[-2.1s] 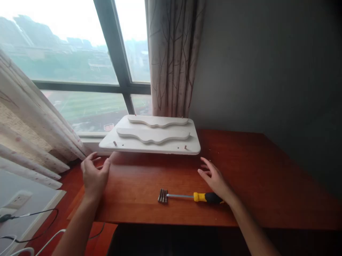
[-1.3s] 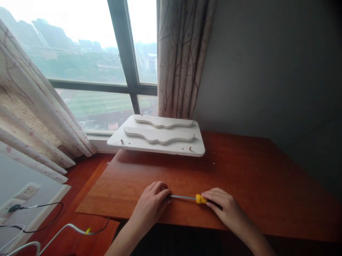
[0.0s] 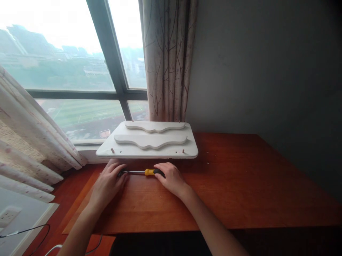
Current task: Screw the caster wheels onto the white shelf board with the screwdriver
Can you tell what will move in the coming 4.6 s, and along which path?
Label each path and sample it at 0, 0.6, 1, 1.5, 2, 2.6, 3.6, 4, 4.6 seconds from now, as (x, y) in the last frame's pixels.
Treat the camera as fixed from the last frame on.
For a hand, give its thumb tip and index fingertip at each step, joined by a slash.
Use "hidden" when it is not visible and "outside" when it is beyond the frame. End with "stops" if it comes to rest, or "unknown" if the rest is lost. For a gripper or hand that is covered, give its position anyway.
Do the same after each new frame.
left hand: (127, 172)/(127, 167) (179, 202)/(180, 208) stops
right hand: (156, 175)/(152, 168) (184, 195)/(177, 190) (185, 194)/(177, 189) stops

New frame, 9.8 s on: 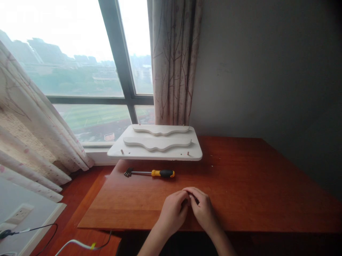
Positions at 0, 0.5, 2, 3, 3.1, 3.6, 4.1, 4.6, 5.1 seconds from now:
yellow and black screwdriver: (153, 174) (153, 174) (186, 193) (199, 204) stops
bunch of dark screws: (128, 174) (128, 174) (156, 195) (168, 203) stops
white shelf board: (157, 142) (157, 142) (157, 142) (157, 142) (157, 142) (157, 142) (158, 142) (161, 142) (169, 146)
left hand: (184, 205)/(187, 207) (184, 205)/(187, 206) (156, 197)/(159, 195) (167, 206)/(172, 203) (167, 206)/(172, 203) (163, 200)/(165, 189) (125, 151)/(123, 150) (129, 151)/(129, 152) (135, 157)/(135, 158)
right hand: (191, 195)/(182, 190) (190, 194)/(182, 190) (197, 196)/(188, 191) (211, 208)/(202, 203) (212, 208)/(202, 202) (208, 193)/(203, 187) (187, 153)/(186, 153) (193, 150)/(190, 151) (203, 158)/(200, 159)

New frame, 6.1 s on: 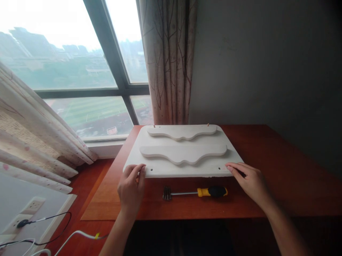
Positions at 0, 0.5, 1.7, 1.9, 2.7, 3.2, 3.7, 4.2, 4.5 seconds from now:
white scalloped rail: (182, 133) (182, 133) (183, 132) (183, 131) (181, 127) (180, 120) stops
right hand: (230, 167)/(225, 167) (232, 168)/(226, 167) (210, 133)/(207, 127) (210, 133)/(207, 127) (212, 128)/(208, 125) (211, 121)/(208, 118) (210, 120)/(206, 118) (210, 120)/(206, 117) (208, 118)/(205, 115)

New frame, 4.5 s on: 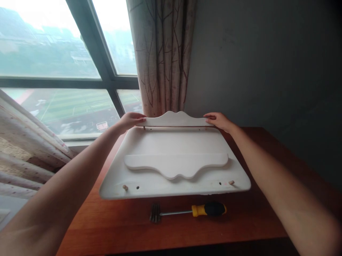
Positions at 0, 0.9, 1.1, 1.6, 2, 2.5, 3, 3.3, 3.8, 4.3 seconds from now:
white scalloped rail: (175, 120) (175, 123) (176, 124) (176, 125) stops
white scalloped rail: (177, 164) (177, 164) (177, 164) (177, 164) (177, 164) (177, 164) (177, 164) (179, 165) (179, 161) (177, 153)
left hand: (148, 121)/(146, 119) (146, 126)/(144, 122) (147, 127)/(144, 124) (146, 127)/(145, 123) (145, 127)/(144, 123) (145, 128)/(145, 125) (137, 161)/(140, 156) (138, 170)/(140, 161) (135, 166)/(139, 159) (134, 158)/(135, 151)
right hand: (205, 120)/(202, 117) (207, 124)/(205, 121) (207, 126)/(205, 122) (207, 126)/(205, 123) (207, 127)/(205, 123) (207, 130)/(204, 124) (220, 164)/(214, 156) (219, 165)/(214, 156) (220, 159)/(214, 149) (221, 154)/(216, 149)

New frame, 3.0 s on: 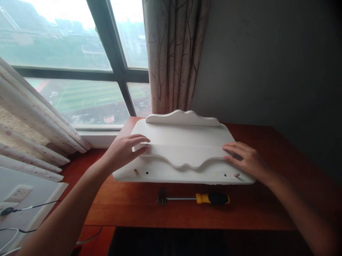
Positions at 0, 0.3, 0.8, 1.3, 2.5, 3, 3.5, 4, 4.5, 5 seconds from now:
white scalloped rail: (185, 156) (186, 156) (186, 151) (184, 144) (186, 161) (186, 165) (187, 170) stops
left hand: (148, 148)/(150, 144) (148, 156)/(150, 149) (146, 152)/(149, 147) (144, 145)/(145, 140) (141, 158)/(142, 156) (137, 167)/(137, 157) (136, 174)/(136, 164) (135, 173)/(136, 164) (134, 173)/(136, 165) (126, 170)/(130, 164)
right hand: (226, 157)/(221, 149) (225, 158)/(220, 149) (226, 152)/(221, 143) (227, 147)/(223, 143) (233, 160)/(228, 158) (240, 168)/(236, 162) (241, 175)/(237, 168) (242, 175)/(236, 167) (241, 178)/(238, 165) (244, 178)/(239, 165)

